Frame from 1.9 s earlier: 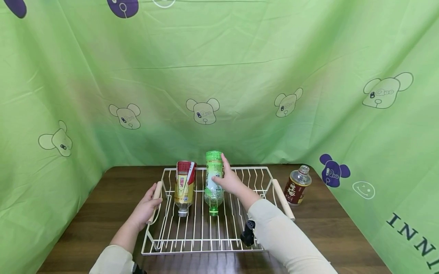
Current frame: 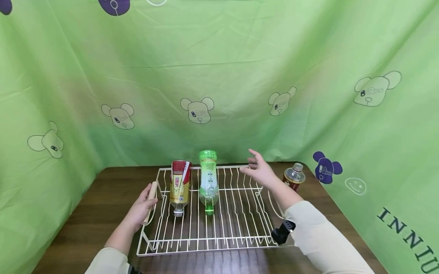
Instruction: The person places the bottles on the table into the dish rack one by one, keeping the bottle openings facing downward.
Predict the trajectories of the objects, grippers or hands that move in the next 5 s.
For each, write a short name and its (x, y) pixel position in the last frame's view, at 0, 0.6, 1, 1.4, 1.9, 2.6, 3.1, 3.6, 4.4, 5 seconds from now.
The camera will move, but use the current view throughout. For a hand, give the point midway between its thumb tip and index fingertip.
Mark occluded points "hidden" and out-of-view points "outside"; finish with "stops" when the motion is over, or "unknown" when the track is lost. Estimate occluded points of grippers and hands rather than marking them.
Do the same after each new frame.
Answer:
clear bottle with maroon label: (292, 181) (292, 181) (292, 181) (292, 181) (291, 183) (291, 183) (291, 183) (293, 184) (296, 180) (292, 170)
right hand: (257, 158) (292, 155) (315, 163) (313, 174) (309, 179) (308, 180) (308, 180) (308, 181) (313, 173) (307, 162)

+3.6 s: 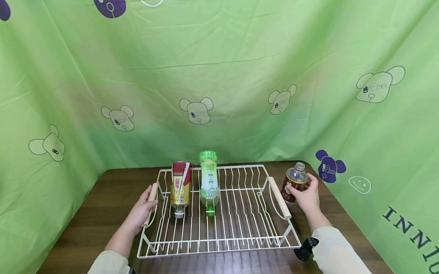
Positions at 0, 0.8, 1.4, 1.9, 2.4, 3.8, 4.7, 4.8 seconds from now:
clear bottle with maroon label: (295, 183) (299, 180) (294, 169) (282, 161) (259, 168) (233, 193) (222, 201) (221, 201)
left hand: (166, 193) (166, 193) (167, 191) (166, 193) (166, 193) (171, 178) (224, 193) (225, 194)
right hand: (311, 181) (315, 172) (309, 161) (297, 154) (271, 160) (239, 190) (228, 201) (228, 201)

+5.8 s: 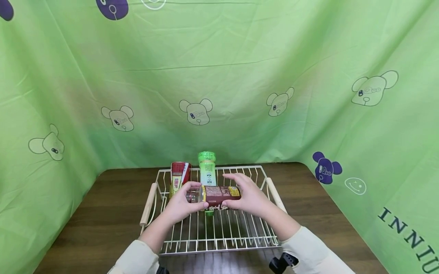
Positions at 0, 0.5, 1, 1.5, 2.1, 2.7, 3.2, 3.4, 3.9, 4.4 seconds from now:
clear bottle with maroon label: (215, 197) (208, 187) (204, 183) (209, 182) (215, 187) (219, 188) (231, 180) (234, 179) (238, 179) (238, 183)
left hand: (216, 194) (206, 188) (202, 186) (209, 191) (220, 197) (221, 197) (188, 183) (176, 178) (164, 186) (165, 191)
right hand: (235, 189) (244, 184) (240, 187) (240, 179) (236, 176) (238, 175) (251, 167) stops

